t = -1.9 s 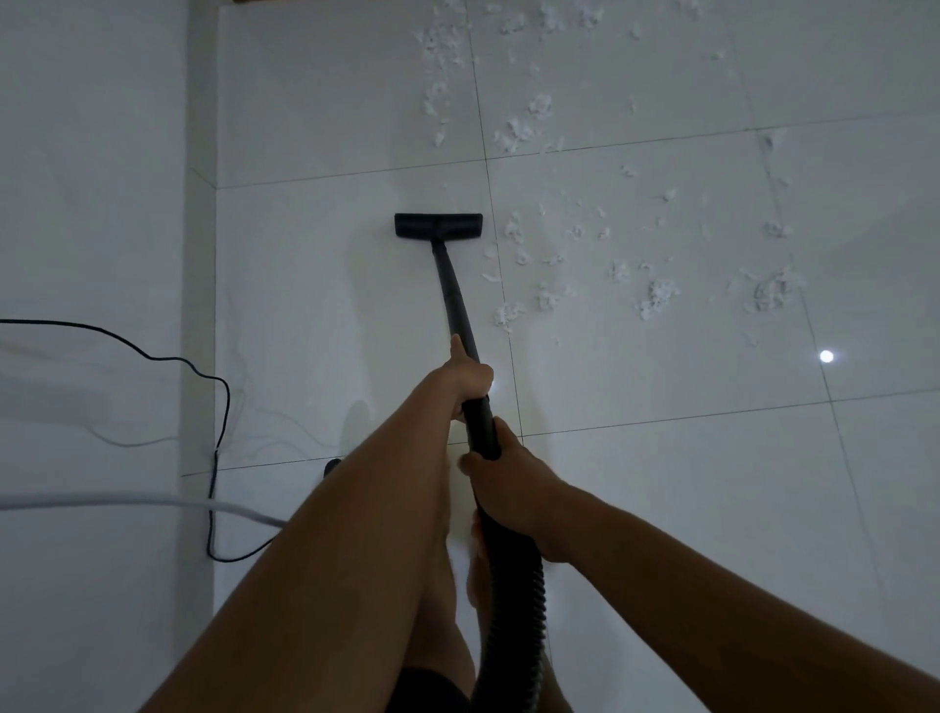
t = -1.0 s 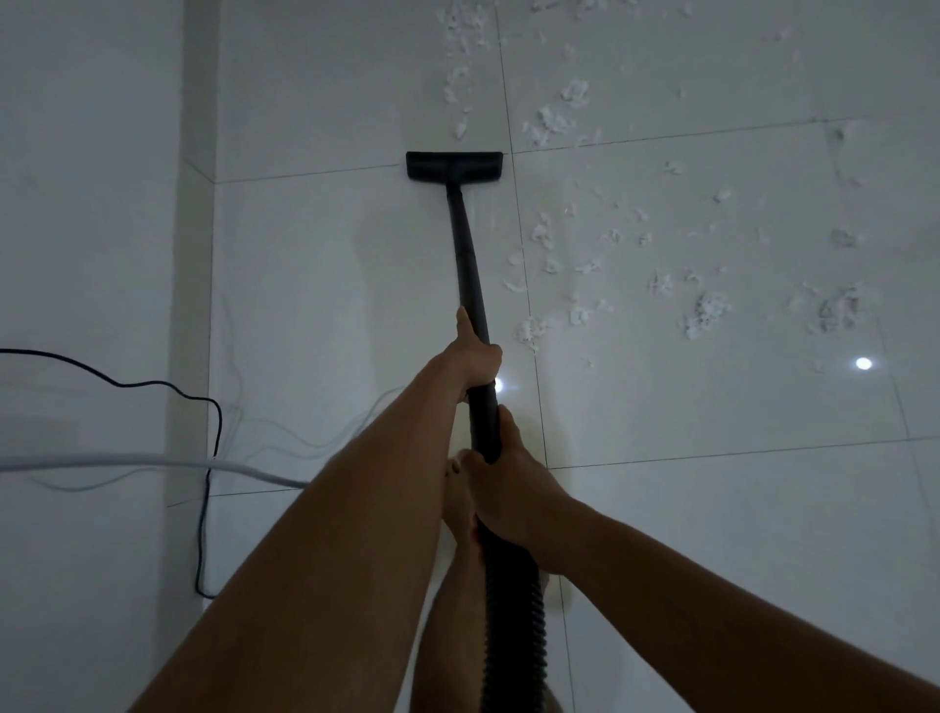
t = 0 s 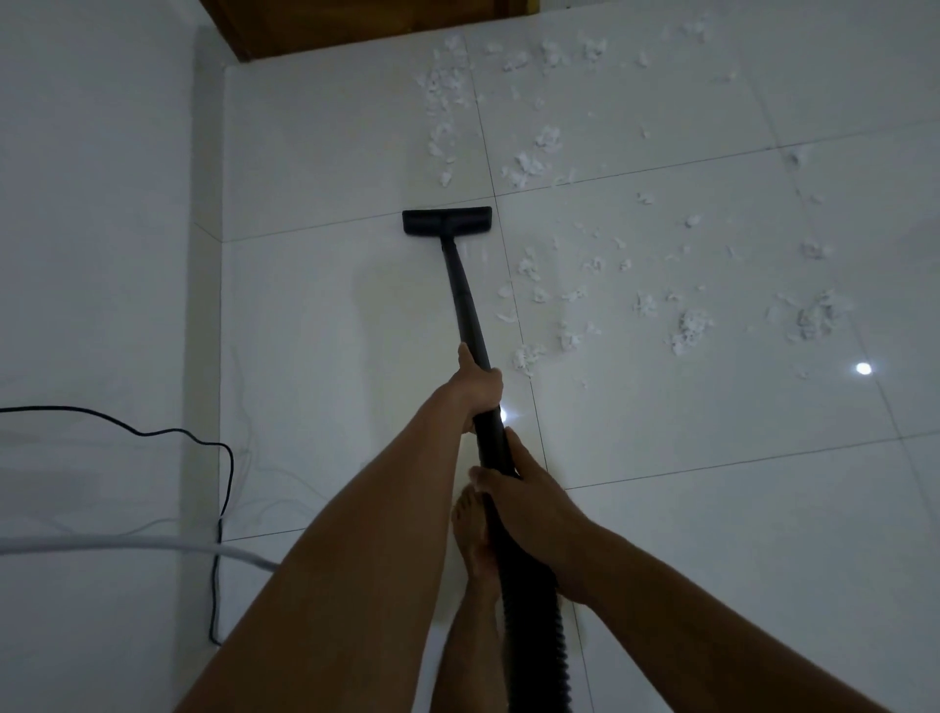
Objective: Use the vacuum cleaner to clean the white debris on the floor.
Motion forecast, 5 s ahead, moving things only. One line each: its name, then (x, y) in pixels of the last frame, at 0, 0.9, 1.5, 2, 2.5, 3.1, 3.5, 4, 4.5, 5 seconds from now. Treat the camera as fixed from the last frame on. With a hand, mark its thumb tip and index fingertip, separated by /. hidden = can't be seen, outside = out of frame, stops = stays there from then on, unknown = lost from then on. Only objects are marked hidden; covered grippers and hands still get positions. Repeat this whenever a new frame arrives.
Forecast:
black vacuum wand with floor nozzle and hose: (473, 338) (478, 338) (461, 293) (457, 269) (454, 239) (464, 190) (462, 179) (453, 152) (434, 113) (434, 106)
left hand: (495, 373)/(461, 343) (500, 379)/(467, 347) (482, 338)/(453, 307) (478, 313)/(450, 284) (478, 283)/(450, 258) (485, 232)/(457, 212) (483, 221)/(454, 201) (475, 196)/(448, 179) (455, 157)/(430, 140) (456, 150)/(431, 133)
right hand: (471, 467)/(482, 427) (483, 470)/(501, 431) (464, 413)/(481, 381) (456, 380)/(470, 351) (457, 345)/(475, 320) (471, 284)/(483, 263) (467, 265)/(478, 248) (452, 234)/(467, 217) (434, 192)/(454, 179) (431, 183)/(451, 172)

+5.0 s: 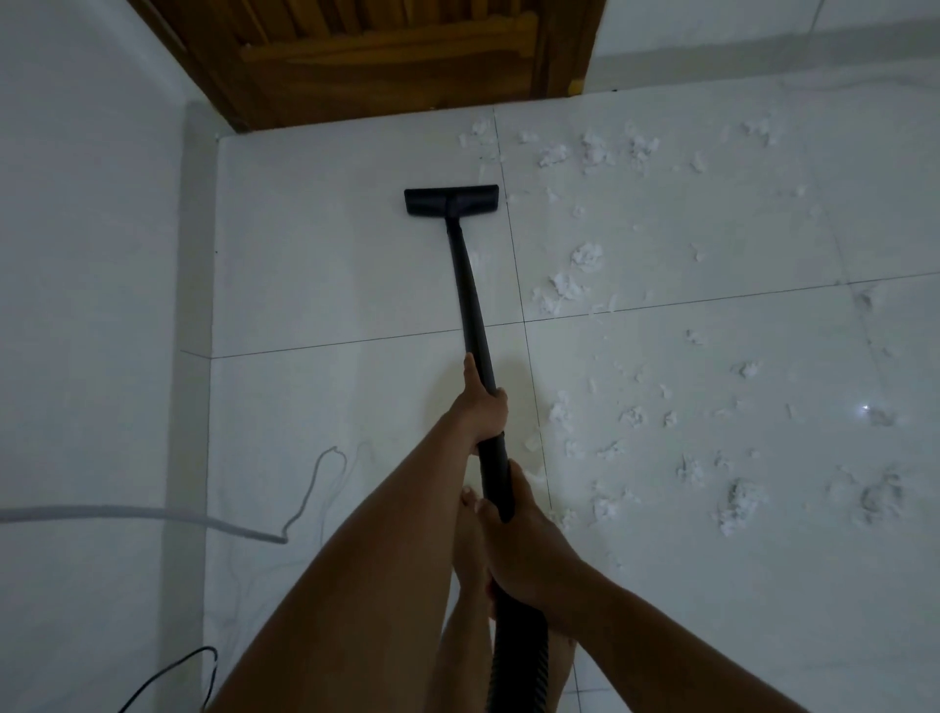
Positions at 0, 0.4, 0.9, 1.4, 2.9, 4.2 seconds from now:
black vacuum wand with floor nozzle and hose: (477, 345) (474, 334) (458, 266) (450, 250) (478, 233) (465, 200)
left hand: (501, 390)/(468, 352) (499, 380)/(466, 344) (479, 313)/(450, 283) (470, 296)/(442, 266) (497, 283)/(469, 250) (481, 248)/(457, 219)
right hand: (476, 496)/(498, 451) (475, 482)/(499, 437) (454, 395)/(476, 359) (445, 373)/(471, 337) (466, 347)/(486, 316) (440, 303)/(465, 273)

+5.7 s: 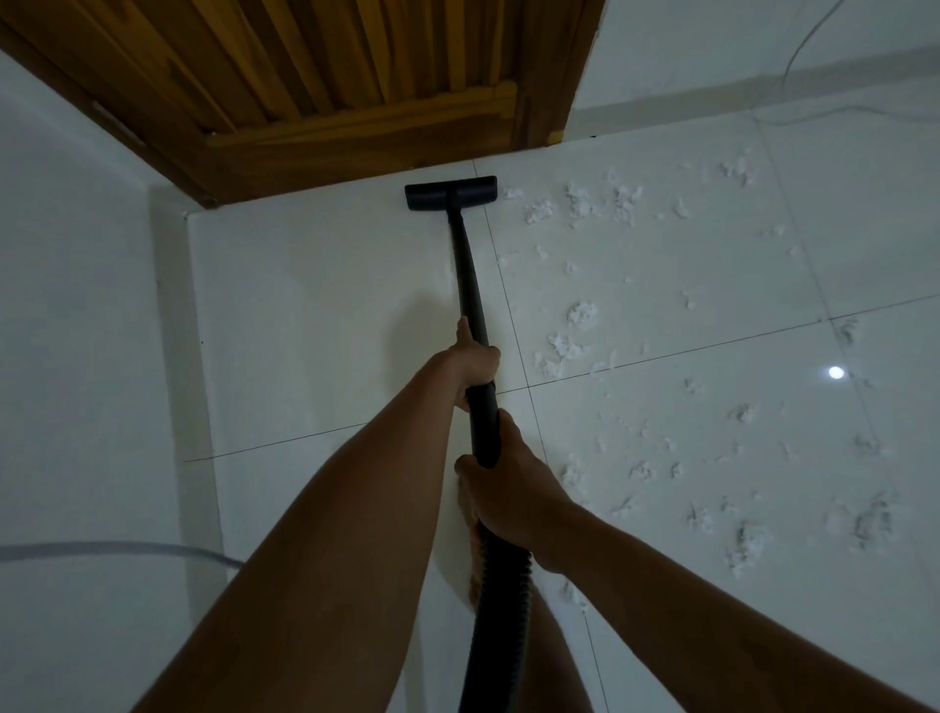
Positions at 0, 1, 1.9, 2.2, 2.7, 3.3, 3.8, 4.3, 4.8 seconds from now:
black vacuum wand with floor nozzle and hose: (476, 323) (467, 278) (471, 286) (468, 327) (450, 292) (486, 293) (492, 280) (465, 387) (502, 503)
left hand: (491, 357)/(461, 319) (483, 320)/(452, 284) (489, 324)/(462, 289) (489, 362)/(455, 326) (470, 321)/(440, 291) (503, 327)/(472, 293) (504, 311)/(478, 280) (480, 418)/(452, 374) (518, 520)/(478, 473)
right hand: (464, 461)/(474, 409) (439, 405)/(458, 358) (455, 411)/(474, 363) (465, 463)/(477, 413) (447, 405)/(459, 369) (479, 412)/(491, 373) (480, 394)/(495, 357) (461, 539)/(475, 484) (520, 696)/(519, 616)

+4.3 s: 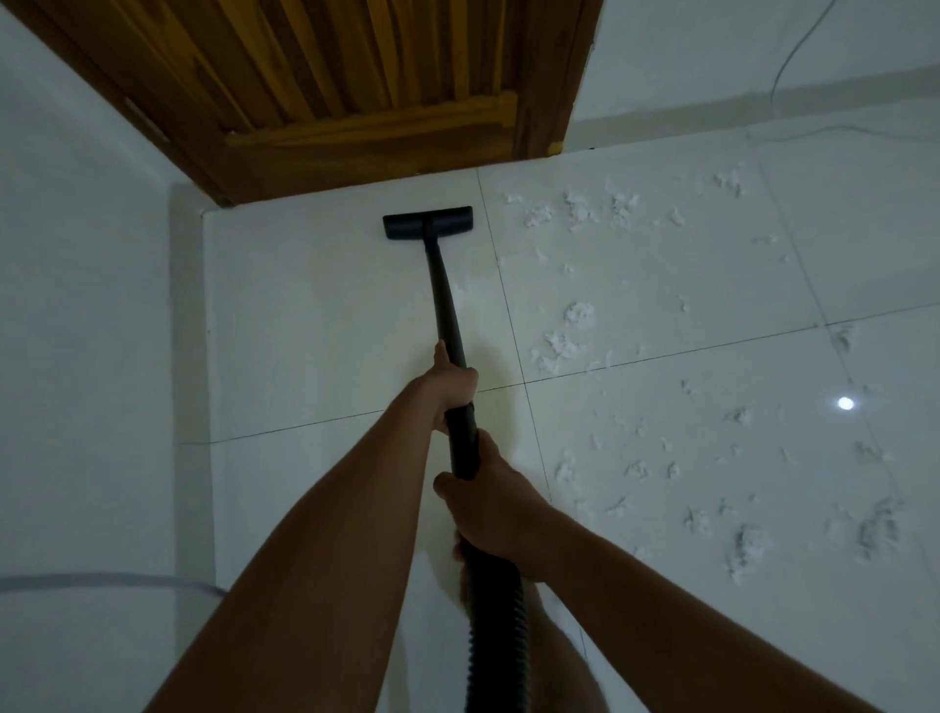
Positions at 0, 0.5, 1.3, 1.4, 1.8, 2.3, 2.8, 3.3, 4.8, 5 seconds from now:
black vacuum wand with floor nozzle and hose: (452, 344) (485, 456) outside outside outside outside outside outside outside outside
left hand: (468, 382)/(444, 343) (502, 481)/(465, 437) outside/(530, 709) outside outside outside outside outside outside outside
right hand: (440, 476)/(457, 431) (493, 635)/(497, 564) outside outside outside outside outside outside outside outside

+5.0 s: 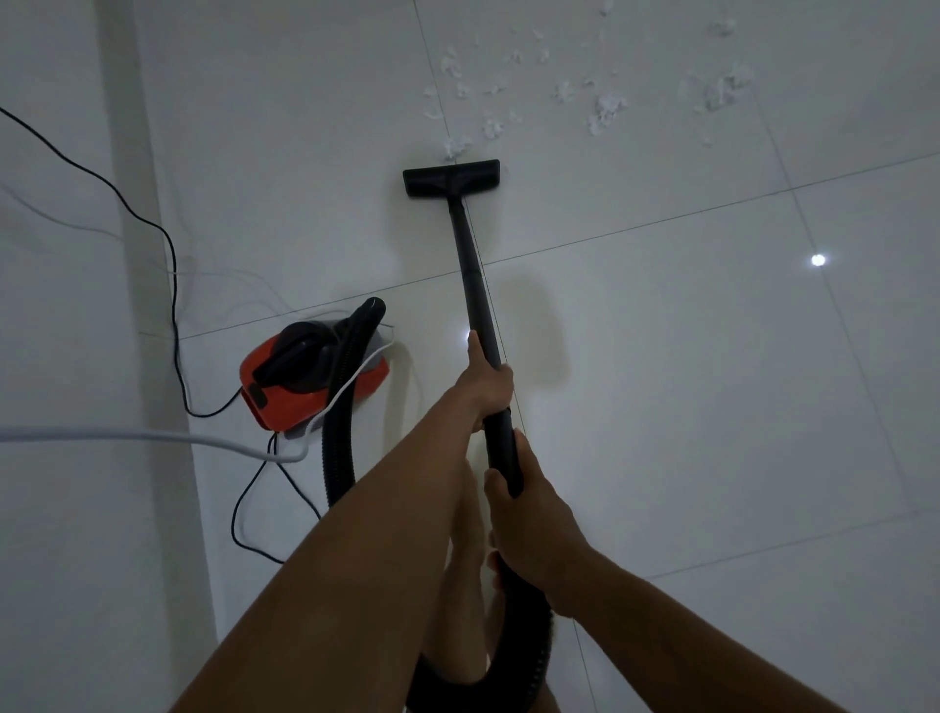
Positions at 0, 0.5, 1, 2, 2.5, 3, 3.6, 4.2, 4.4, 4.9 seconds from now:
black vacuum wand with floor nozzle and hose: (482, 323) (467, 266) (458, 243) (455, 201) (463, 153) (466, 126) (464, 108) (457, 84) (450, 54) (436, 19)
left hand: (504, 366)/(470, 329) (492, 317)/(459, 282) (482, 287)/(450, 256) (482, 258)/(450, 227) (487, 208)/(453, 181) (488, 179)/(454, 154) (486, 163)/(452, 138) (479, 144)/(448, 121) (472, 115)/(442, 94) (460, 82)/(430, 62)
right hand: (485, 462)/(492, 425) (471, 398)/(486, 362) (460, 366)/(475, 335) (450, 310)/(467, 297) (471, 256)/(486, 234) (476, 219)/(488, 203) (471, 199)/(479, 184) (457, 162)/(471, 151) (455, 125)/(465, 117) (438, 87)/(449, 84)

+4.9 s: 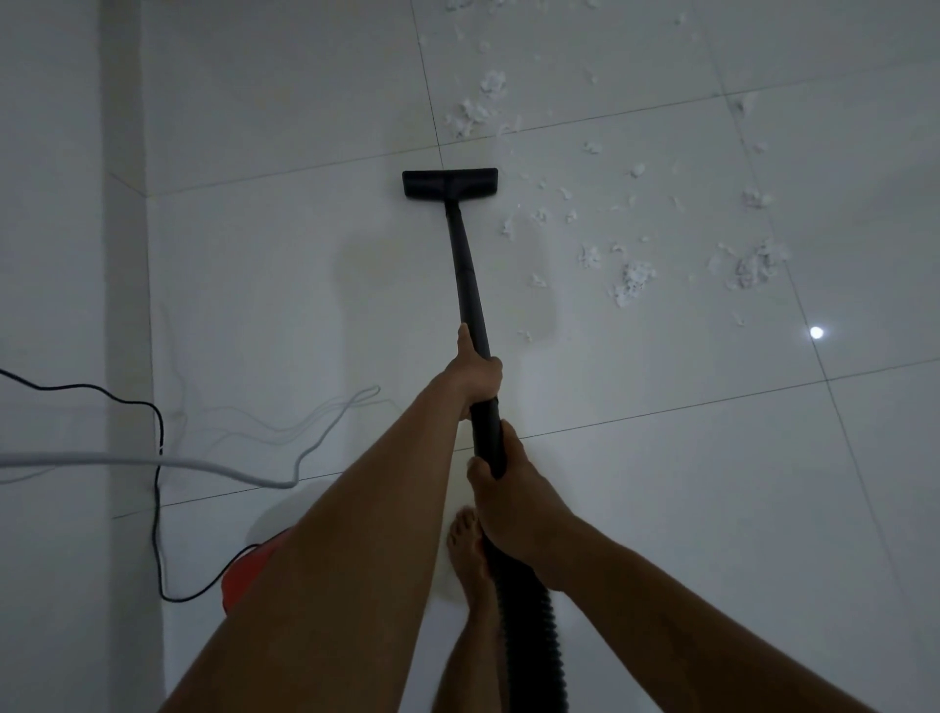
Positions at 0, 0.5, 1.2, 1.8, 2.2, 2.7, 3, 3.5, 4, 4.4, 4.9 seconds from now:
black vacuum wand with floor nozzle and hose: (473, 318) (471, 275) (476, 204) (480, 216) (490, 206) (473, 143) (462, 96) (446, 51) (442, 55) (403, 48) (385, 40)
left hand: (494, 363)/(460, 323) (492, 314)/(459, 281) (498, 255)/(465, 226) (505, 267)/(468, 237) (515, 257)/(476, 228) (497, 195)/(460, 171) (485, 151)/(451, 131) (466, 110)/(436, 96) (464, 120)/(437, 105) (427, 113)/(402, 98) (408, 109)/(386, 89)
right hand: (476, 454)/(485, 417) (475, 398)/(494, 352) (482, 325)/(500, 286) (490, 342)/(507, 299) (513, 324)/(516, 285) (483, 241)/(500, 212) (472, 184)/(487, 156) (439, 112)/(457, 99) (429, 110)/(452, 102) (369, 110)/(402, 91) (345, 89)/(378, 80)

